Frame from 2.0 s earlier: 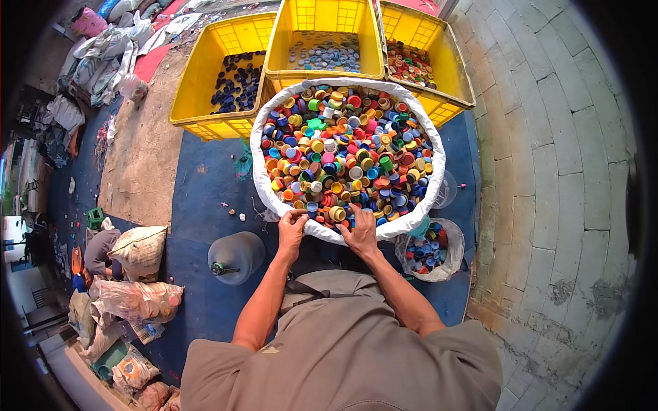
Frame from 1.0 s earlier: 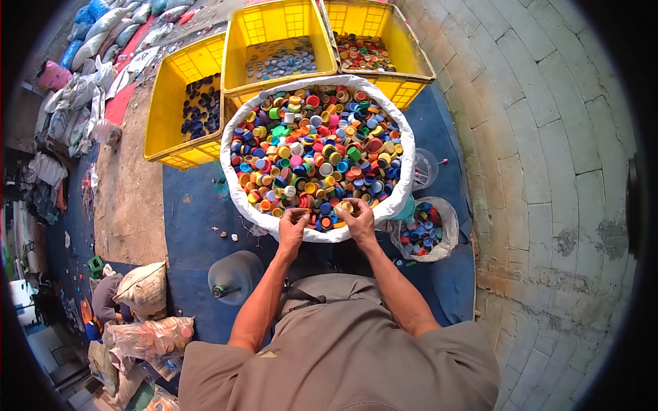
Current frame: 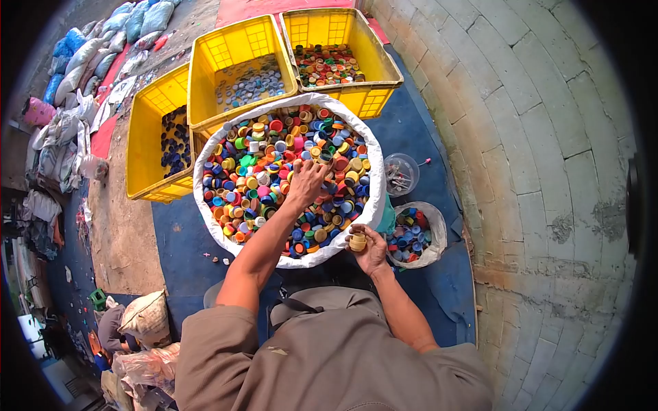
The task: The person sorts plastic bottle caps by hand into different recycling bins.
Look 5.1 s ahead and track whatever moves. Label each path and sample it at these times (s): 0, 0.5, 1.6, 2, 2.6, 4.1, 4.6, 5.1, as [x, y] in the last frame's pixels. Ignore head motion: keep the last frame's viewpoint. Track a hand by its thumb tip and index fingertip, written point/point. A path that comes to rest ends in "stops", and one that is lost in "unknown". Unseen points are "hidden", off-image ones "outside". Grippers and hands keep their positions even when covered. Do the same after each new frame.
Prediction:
gold and white bottle caps: [358, 242] [287, 170] [279, 176] [339, 230] [340, 223] [342, 74] hidden hidden
green and white bottle caps: hidden [247, 233] [226, 192] hidden hidden [316, 72] hidden hidden
left hand: [322, 186]/[326, 167] [237, 222]/[247, 217] [235, 185]/[233, 188] [270, 142]/[275, 134] [276, 143]/[275, 137] [269, 65]/[294, 84] [222, 213]/[231, 211] [250, 257]/[251, 256]
right hand: [369, 227]/[357, 228] [273, 172]/[282, 170] [278, 173]/[282, 173] [335, 219]/[335, 217] [336, 213]/[337, 211] [373, 84]/[349, 85] [330, 211]/[334, 202] [276, 234]/[278, 227]

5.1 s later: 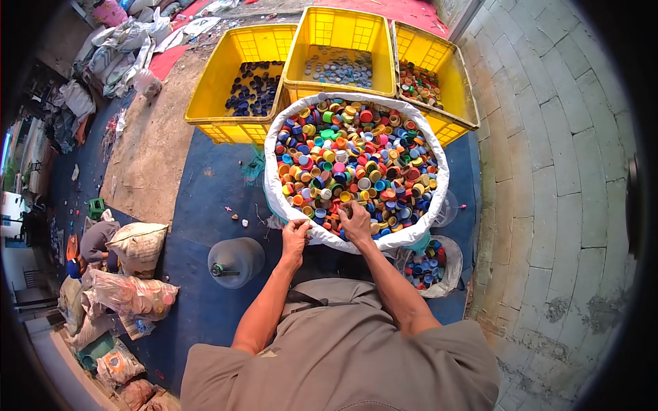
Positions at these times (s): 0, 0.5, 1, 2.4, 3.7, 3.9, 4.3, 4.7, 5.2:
bunch of white bottle caps: hidden hidden hidden [328, 204] [340, 156] [343, 157] [340, 154] [351, 176] [377, 202]
bunch of white bottle caps: hidden hidden hidden hidden [365, 211] [373, 226] [379, 223] [394, 217] [397, 232]
left hand: [308, 222]/[307, 221] [292, 230]/[291, 229] [316, 221]/[312, 220] [320, 197]/[327, 194] [343, 161]/[340, 144] [347, 164]/[346, 151] [347, 147]/[348, 149] [345, 161]/[365, 161] [377, 185]/[385, 185]
right hand: [340, 211]/[345, 205] [324, 205]/[336, 180] [344, 201]/[354, 190] [374, 171]/[377, 169] [360, 216]/[375, 194] [367, 231]/[382, 212] [371, 225]/[386, 210] [401, 210]/[393, 202] [398, 219]/[399, 220]

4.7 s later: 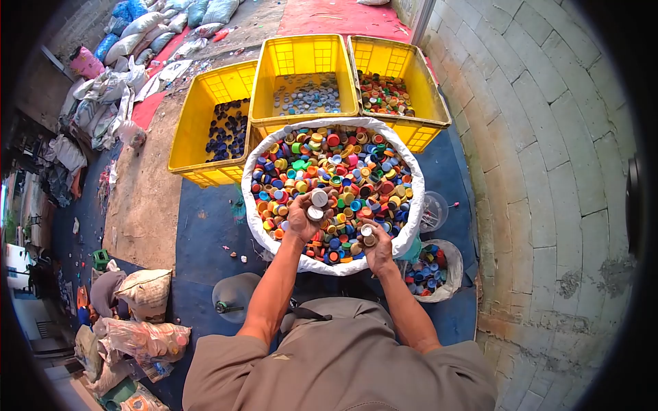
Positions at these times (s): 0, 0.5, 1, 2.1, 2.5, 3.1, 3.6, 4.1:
bunch of white bottle caps: [317, 204] [347, 224] [340, 229] [361, 217] [388, 121] hidden hidden hidden
bunch of white bottle caps: [368, 235] [374, 249] hidden [382, 226] [411, 131] hidden hidden hidden
left hand: [308, 191]/[328, 188] [343, 208]/[353, 207] [334, 207]/[350, 209] [348, 198]/[366, 201] [361, 102]/[386, 116] [278, 205]/[284, 204] [290, 256]/[291, 256] [281, 263]/[282, 264]
right hand: [374, 228]/[365, 221] [372, 237]/[375, 237] [346, 234]/[349, 225] [394, 219]/[386, 215] [430, 137]/[410, 124] [374, 227]/[380, 217] [326, 226]/[324, 210] [323, 217]/[310, 203]

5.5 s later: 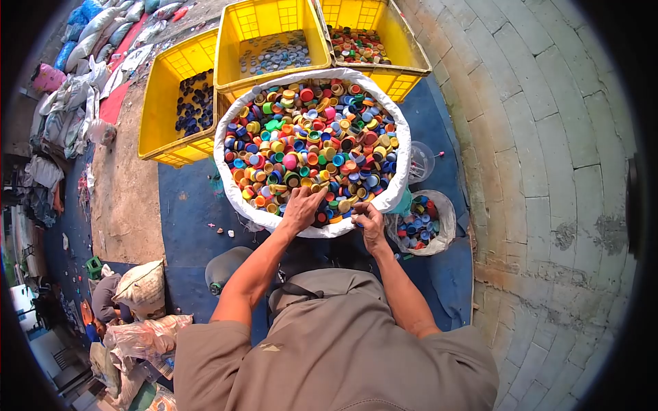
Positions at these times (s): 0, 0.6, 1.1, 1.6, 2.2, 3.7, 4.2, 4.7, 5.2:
bunch of pale blue bottle caps: hidden hidden [312, 220] hidden hidden hidden hidden hidden [239, 231]
bunch of light blue bottle caps: hidden hidden hidden [397, 181] [386, 206] hidden hidden hidden hidden
left hand: [312, 206]/[325, 189] [312, 198]/[310, 190] [310, 205]/[313, 206] [361, 183]/[344, 176] [356, 172]/[346, 173] [258, 203]/[247, 185] [266, 198]/[258, 173] [239, 184]/[239, 179] [233, 212]/[237, 217]
right hand: [354, 215]/[355, 207] [360, 175]/[371, 156] [356, 168]/[365, 147] [383, 175]/[393, 166] [388, 187]/[386, 184] [318, 233]/[322, 221] [302, 234]/[303, 220] [288, 220]/[298, 209] [278, 210]/[293, 196]

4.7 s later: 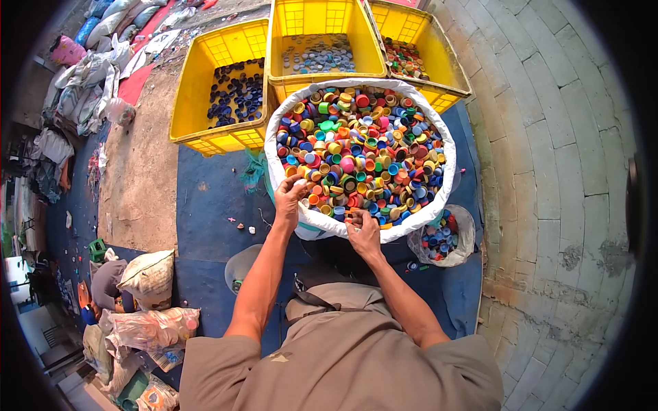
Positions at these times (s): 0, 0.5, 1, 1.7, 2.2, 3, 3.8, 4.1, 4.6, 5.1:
bunch of pale blue bottle caps: hidden [297, 230] [318, 217] [344, 201] [346, 208] [300, 219] [298, 224] [325, 215] hidden hidden
bunch of light blue bottle caps: hidden hidden [375, 209] [388, 237] hidden hidden [334, 179] [361, 216] hidden hidden
left hand: [302, 182]/[300, 176] [292, 210]/[295, 215] [343, 213]/[337, 198] [349, 204]/[339, 189] [348, 204]/[349, 203] [295, 214]/[303, 206] [289, 218]/[299, 209] [315, 205]/[328, 201] [304, 64]/[327, 75] [305, 201]/[298, 197]
right hand: [346, 224]/[356, 213] [334, 212]/[350, 199] [378, 208]/[379, 201] [394, 225]/[388, 217] [358, 220]/[364, 198] [327, 173]/[332, 161] [340, 168]/[328, 167] [371, 210]/[361, 201] [404, 95]/[383, 82] [384, 210]/[379, 205]

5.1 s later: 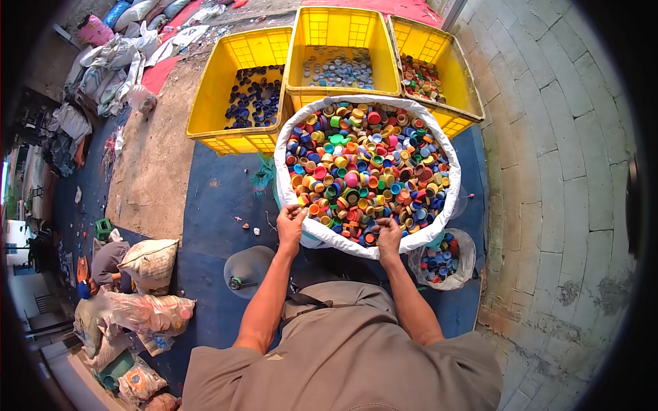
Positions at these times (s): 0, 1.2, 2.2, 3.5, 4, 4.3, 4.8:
bunch of orange bottle caps: hidden hidden hidden hidden [305, 228] [312, 233] [321, 231]
left hand: [306, 210]/[300, 205] [308, 211]/[310, 208] [307, 236]/[305, 239] [327, 205]/[324, 199] [306, 212]/[313, 204] [311, 224]/[315, 217] [318, 233]/[324, 220]
right hand: [381, 228]/[376, 222] [349, 236]/[352, 225] [333, 213]/[343, 193] [358, 229]/[363, 216] [351, 224]/[355, 206] [349, 222]/[355, 204] [354, 218]/[364, 203]

